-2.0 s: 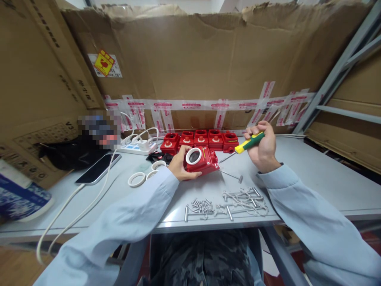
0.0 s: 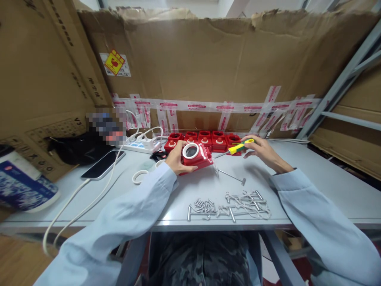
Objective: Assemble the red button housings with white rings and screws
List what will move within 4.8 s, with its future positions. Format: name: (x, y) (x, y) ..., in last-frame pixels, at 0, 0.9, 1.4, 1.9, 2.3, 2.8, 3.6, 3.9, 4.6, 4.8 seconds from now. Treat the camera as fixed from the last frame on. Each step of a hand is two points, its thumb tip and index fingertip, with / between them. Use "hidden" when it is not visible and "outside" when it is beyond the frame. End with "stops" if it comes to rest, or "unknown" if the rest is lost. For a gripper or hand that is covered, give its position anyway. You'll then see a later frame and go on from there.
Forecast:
red button housing with white ring: (196, 155) (199, 160) (207, 158) (243, 171) (245, 168) (254, 164) (262, 144) (256, 142) (260, 141) (260, 141)
green and yellow screwdriver: (239, 147) (239, 150) (276, 135) (271, 139) (251, 159) (265, 158) (270, 139) (264, 139) (237, 144) (237, 144)
left hand: (195, 167)/(189, 148) (194, 171)/(189, 152) (200, 171)/(197, 150) (231, 181)/(238, 161) (222, 175)/(227, 154) (193, 172)/(196, 157) (191, 178)/(193, 164) stops
right hand: (242, 143)/(242, 142) (241, 138)/(246, 149) (263, 130)/(269, 134) (254, 136)/(259, 139) (238, 173)/(236, 151) (253, 164)/(256, 155) (260, 142)/(271, 139) (255, 140)/(263, 140) (229, 146)/(235, 138) (230, 145)/(237, 140)

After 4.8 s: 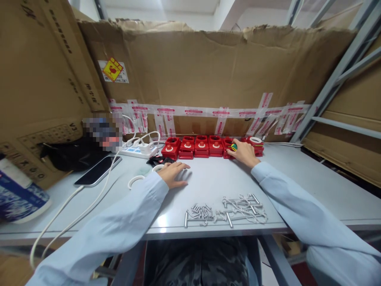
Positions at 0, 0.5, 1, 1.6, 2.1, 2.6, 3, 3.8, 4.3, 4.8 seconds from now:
green and yellow screwdriver: (233, 148) (248, 155) (219, 176) (228, 168) (236, 175) stops
red housing cover: (229, 145) (237, 152) (200, 173) (205, 171) (205, 165) (220, 161) (219, 162) (228, 168) stops
red housing base with black switch: hidden (235, 159) (200, 187) stops
white plastic ring: hidden hidden hidden hidden hidden hidden (161, 169) (211, 165) stops
left hand: (187, 182)/(189, 170) (186, 182)/(189, 169) (196, 186)/(199, 158) (206, 185)/(207, 160) (207, 181)/(199, 154) (199, 175)/(196, 152) (166, 173)/(162, 165) (216, 181)/(214, 153) (217, 186)/(216, 153) (214, 183)/(219, 155)
right hand: (227, 149)/(233, 144) (241, 162)/(245, 154) (217, 189)/(210, 174) (222, 173)/(222, 168) (212, 188)/(205, 154) (216, 180)/(216, 150) (215, 178)/(217, 152) (215, 184)/(224, 152) stops

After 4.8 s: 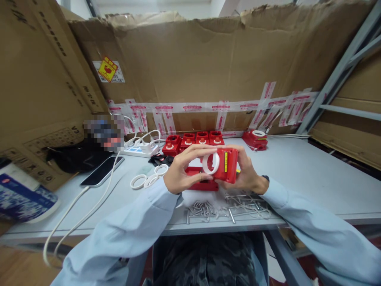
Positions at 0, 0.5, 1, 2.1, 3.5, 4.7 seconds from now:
red housing cover: (225, 164) (224, 163) (222, 163) (210, 166) (223, 163) (224, 166)
white plastic ring: (211, 162) (211, 161) (209, 160) (201, 164) (208, 161) (208, 165)
left hand: (214, 180)/(218, 151) (207, 164)/(211, 146) (213, 174)/(213, 145) (204, 152)/(205, 166) (214, 173)/(211, 147) (212, 180)/(216, 150)
right hand: (216, 182)/(225, 148) (216, 181)/(223, 148) (215, 180)/(221, 148) (219, 169)/(208, 173) (216, 180)/(223, 146) (217, 186)/(224, 147)

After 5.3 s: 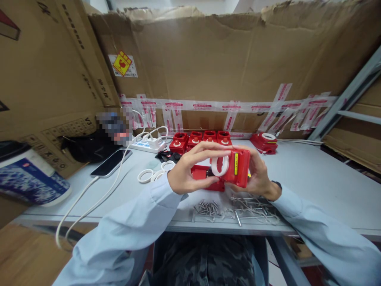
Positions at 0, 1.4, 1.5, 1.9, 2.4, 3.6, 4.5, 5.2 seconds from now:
red housing cover: (235, 166) (232, 167) (231, 168) (235, 166) (236, 169) (243, 176) hidden (239, 182)
white plastic ring: (220, 164) (218, 162) (218, 165) (222, 165) (224, 166) (227, 170) (226, 173) (224, 172)
left hand: (222, 183)/(232, 151) (218, 167)/(221, 149) (217, 166)/(223, 152) (221, 180)/(230, 155) (224, 180)/(233, 157) (223, 179)/(237, 167) (226, 185)/(238, 173) (229, 193)/(225, 161)
right hand: (225, 185)/(236, 148) (224, 186)/(234, 149) (224, 187)/(233, 149) (226, 186)/(235, 148) (237, 178)/(229, 149) (237, 148)/(226, 161) unknown

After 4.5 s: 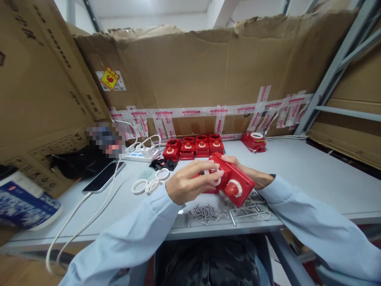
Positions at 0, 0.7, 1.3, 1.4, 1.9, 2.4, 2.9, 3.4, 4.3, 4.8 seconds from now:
red housing cover: hidden (228, 183) (236, 145) (236, 145) (235, 152) (233, 156) stops
white plastic ring: (215, 175) (213, 174) (230, 145) (230, 145) (233, 148) (233, 151) stops
black plastic button plate: hidden hidden hidden hidden hidden (170, 163) (191, 164) (205, 172) stops
left hand: (216, 187)/(225, 174) (219, 194)/(213, 163) (149, 176)/(150, 168) (148, 177)/(147, 171) (155, 171)/(154, 166) (173, 165)/(172, 163) (188, 164)/(189, 160) (204, 174)/(207, 171) (204, 174)/(208, 171) (178, 160)/(184, 155)

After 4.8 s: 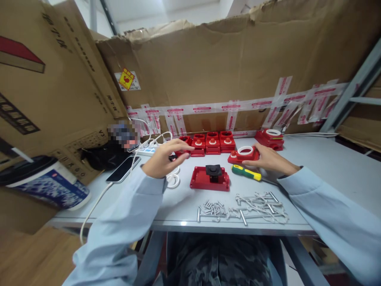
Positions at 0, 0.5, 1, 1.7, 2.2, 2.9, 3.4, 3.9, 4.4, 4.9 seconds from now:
red housing cover: (243, 156) (244, 155) (243, 156) (243, 156) (243, 156) (243, 156) (243, 156) (243, 156) (244, 153) (211, 163)
white plastic ring: (245, 151) (245, 150) (245, 151) (245, 151) (245, 151) (245, 152) (245, 151) (245, 151) (246, 148) (217, 158)
clear glass pane: hidden (155, 166) (159, 168) (172, 157) (212, 168) (212, 168) (212, 168) (213, 168) (214, 168) hidden
left hand: (188, 156)/(194, 152) (161, 169)/(160, 164) (165, 171)/(165, 167) (176, 165)/(176, 155) (214, 173)/(215, 163) (216, 175)/(216, 164) (216, 177)/(218, 160) (216, 177)/(219, 161) (213, 173)/(216, 157) (213, 176)/(215, 147)
right hand: (243, 161)/(251, 153) (243, 162)/(251, 153) (242, 162)/(251, 154) (242, 163)/(251, 155) (241, 163)/(251, 155) (242, 164)/(252, 156) (241, 163)/(252, 156) (242, 163)/(250, 154) (242, 160)/(251, 149) (217, 176)/(216, 151)

